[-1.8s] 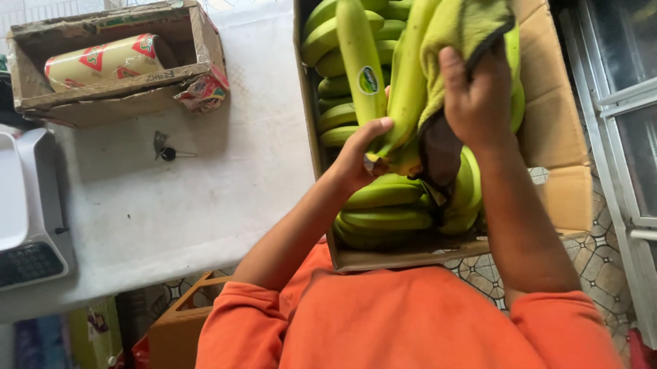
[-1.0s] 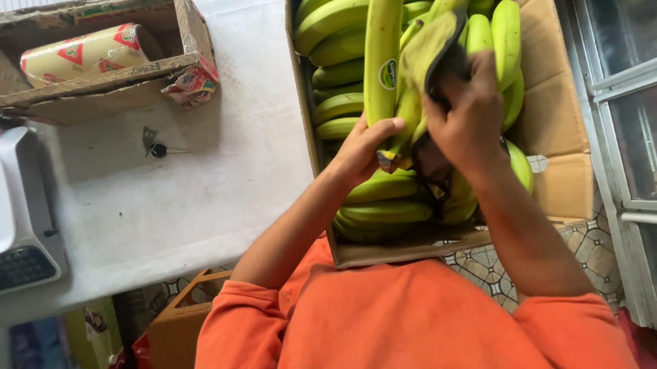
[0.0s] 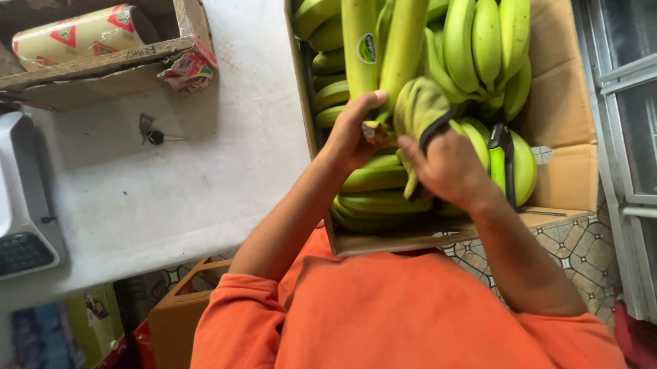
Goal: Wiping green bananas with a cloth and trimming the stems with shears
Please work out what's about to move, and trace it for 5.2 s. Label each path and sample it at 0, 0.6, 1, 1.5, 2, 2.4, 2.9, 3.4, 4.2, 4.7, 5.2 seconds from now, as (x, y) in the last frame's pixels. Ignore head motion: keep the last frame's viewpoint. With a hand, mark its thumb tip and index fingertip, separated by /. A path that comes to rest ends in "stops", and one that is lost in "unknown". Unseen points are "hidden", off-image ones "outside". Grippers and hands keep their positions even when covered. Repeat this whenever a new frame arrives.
green banana bunch with sticker: (384, 51) (393, 64) (366, 60) (345, 82) (343, 81) (368, 78) (391, 88) (372, 74) (426, 81) (414, 112) (395, 115)
green cloth with dark trim: (421, 115) (458, 71) (419, 122) (424, 118) (430, 124) (427, 54) (442, 140) (406, 181) (470, 202) (459, 194) (478, 139)
left hand: (385, 95)/(383, 85) (392, 80)/(404, 103) (370, 94)/(379, 113) (339, 105)/(358, 126) (342, 111)/(342, 108) (366, 129)/(363, 85) (381, 136)/(381, 124) (373, 130)/(369, 112) (396, 137)/(395, 68) (388, 152)/(405, 96) (428, 171)/(433, 126)
right hand: (396, 131)/(425, 155) (428, 86)/(453, 76) (384, 147)/(410, 143) (404, 138)/(413, 118) (417, 152)/(421, 133) (414, 64)/(422, 45) (425, 58)/(417, 65) (386, 108)/(382, 123) (484, 168)/(454, 161) (468, 157)/(456, 157) (485, 113)/(465, 111)

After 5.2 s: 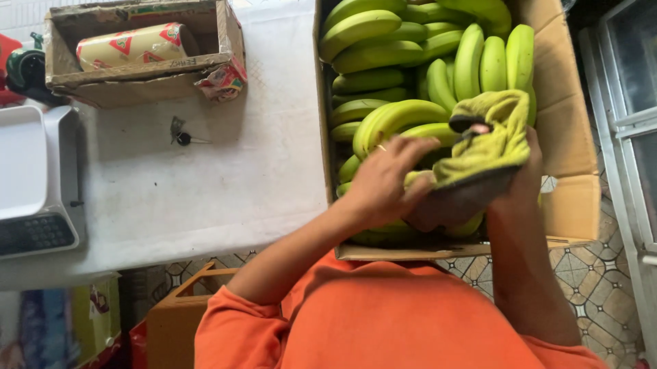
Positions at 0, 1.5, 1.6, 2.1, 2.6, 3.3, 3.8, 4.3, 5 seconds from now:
green cloth with dark trim: (477, 154) (158, 224) stops
green and black pruning shears: (499, 179) (499, 179) (499, 179) (499, 179) (540, 173) (484, 133) (457, 116) (470, 117) (485, 116)
left hand: (430, 181)/(437, 139) (156, 195)/(128, 199) (160, 173)/(135, 172) (309, 113)/(282, 140) outside (477, 166)/(478, 116) (466, 161)/(469, 136) (475, 167)/(468, 115) (456, 144)/(442, 111)
right hand: (486, 133)/(468, 131) (519, 137)/(504, 163) (533, 147)/(530, 164) (516, 187)/(515, 192) (525, 182)/(530, 191) (486, 176)/(453, 173) (487, 152)/(450, 157) (493, 164)/(452, 147) (482, 169)/(437, 152)

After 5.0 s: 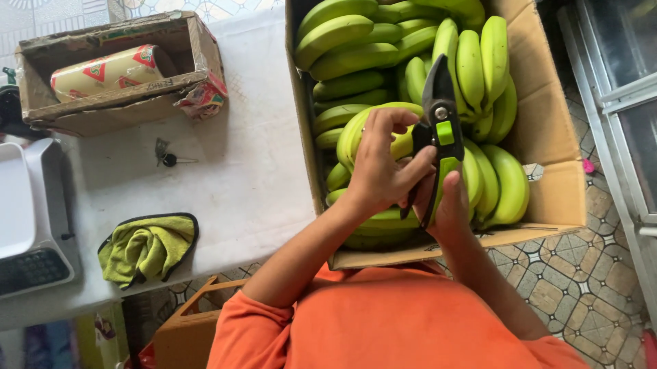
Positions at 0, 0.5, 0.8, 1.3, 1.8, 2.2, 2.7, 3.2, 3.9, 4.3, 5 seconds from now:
green banana bunch with sticker: (359, 131) (359, 131) (359, 131) (359, 131) (399, 134) (400, 127) (400, 133) (405, 126) (395, 92) (395, 85) (394, 99)
green and black pruning shears: (441, 133) (429, 139) (427, 139) (441, 141) (485, 129) (492, 135) (498, 136) (491, 136) (470, 132) (463, 110) (453, 100)
left hand: (431, 150)/(413, 118) (447, 137)/(448, 138) (442, 144)/(445, 144) (398, 115)/(399, 94) (412, 165)/(384, 107) (414, 153)/(381, 109) (414, 167)/(389, 108) (404, 155)/(387, 102) (370, 97)/(362, 71) (375, 116)/(359, 81) (381, 143)/(388, 120)
right hand: (459, 172)/(414, 158) (456, 175)/(409, 162) (452, 174)/(410, 158) (461, 203)/(432, 157) (476, 167)/(470, 142) (475, 183)/(461, 132) (477, 175)/(466, 130) (471, 175)/(461, 133) (451, 157)/(444, 135) (447, 133)/(439, 127) (427, 139)/(442, 133)

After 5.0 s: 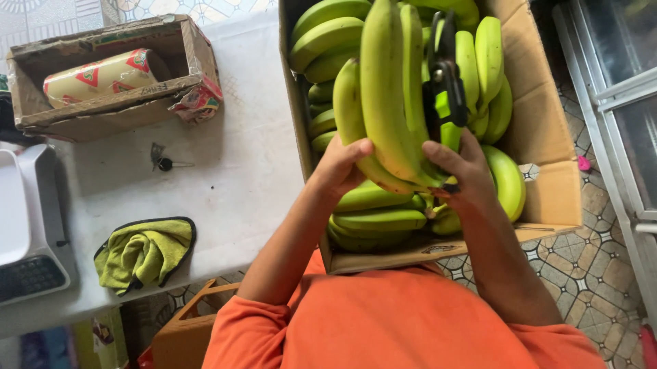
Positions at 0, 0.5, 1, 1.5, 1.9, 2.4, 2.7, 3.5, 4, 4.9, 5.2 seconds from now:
green banana bunch with sticker: (386, 103) (388, 109) (441, 175) (427, 161) (400, 171) (388, 171) (390, 169) (373, 164) (377, 168) (374, 165) (384, 162)
green and black pruning shears: (446, 103) (487, 108) (525, 88) (512, 75) (445, 68) (449, 64) (463, 129) (435, 170) (434, 167) (435, 164) (443, 175)
left hand: (374, 146)/(382, 123) (408, 179)/(353, 93) (376, 171)/(416, 104) (437, 178)/(396, 101) (410, 157)/(362, 105) (406, 162)/(387, 103) (402, 146)/(378, 101) (395, 136)/(380, 107) (395, 134)/(378, 104) (386, 119)/(377, 97) (384, 111)/(379, 96)
right hand: (420, 142)/(435, 135) (471, 128)/(450, 125) (472, 114)/(480, 106) (455, 106)/(483, 85) (412, 107)/(429, 87) (415, 106)/(429, 84) (465, 175)/(441, 142) (449, 193)/(427, 170) (439, 190)/(428, 164) (451, 200)/(429, 163) (469, 223)/(436, 189)

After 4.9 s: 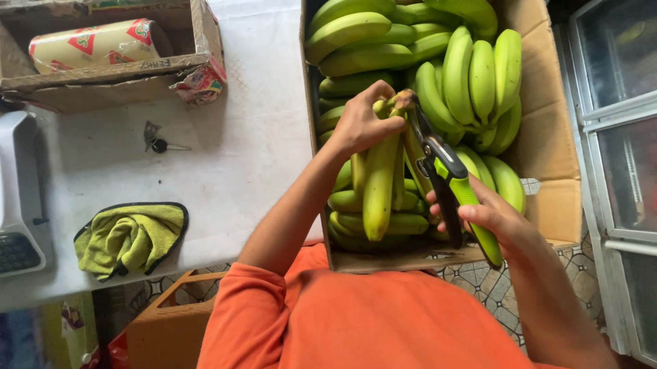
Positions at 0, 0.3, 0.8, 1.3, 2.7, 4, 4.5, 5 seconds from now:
green banana bunch with sticker: (384, 169) (397, 168) (411, 162) (451, 80) (436, 60) (426, 63) stops
green and black pruning shears: (449, 174) (459, 187) (465, 207) (492, 234) (502, 218) (494, 217) (479, 212) (486, 213)
left hand: (402, 124)/(393, 100) (402, 116)/(398, 100) (413, 130)/(420, 104) (450, 124)/(453, 109) (470, 95)/(448, 107) (431, 81)/(441, 99) (427, 81)/(434, 99) (444, 90)/(432, 107)
right hand: (463, 212)/(440, 172) (483, 238)/(448, 200) (495, 270)/(445, 221) (527, 311)/(466, 219) (568, 294)/(471, 209) (544, 287)/(465, 216) (523, 283)/(454, 221) (538, 275)/(459, 211)

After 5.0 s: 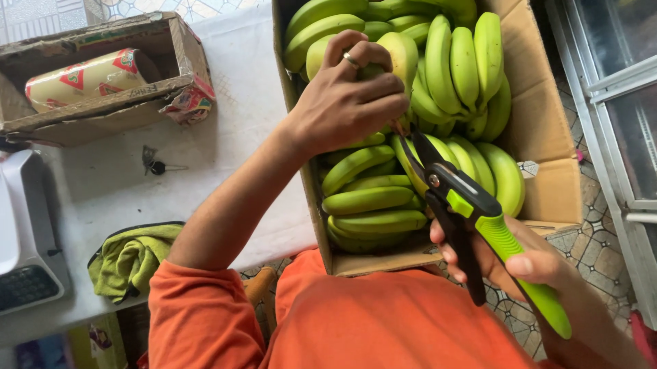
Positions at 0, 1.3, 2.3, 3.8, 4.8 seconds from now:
green banana bunch with sticker: (380, 62) (367, 163) (367, 179) (366, 177) (379, 179)
green and black pruning shears: (460, 205) (427, 185) (406, 172) (404, 170) (434, 165)
left hand: (406, 85)/(397, 103) (380, 105)/(369, 86) (374, 129)/(367, 108) (371, 124)/(367, 101) (379, 129)/(376, 108)
right hand: (511, 264)/(437, 204) (453, 238)/(404, 192) (432, 211)/(390, 176) (426, 212)/(391, 173) (468, 194)/(425, 174)

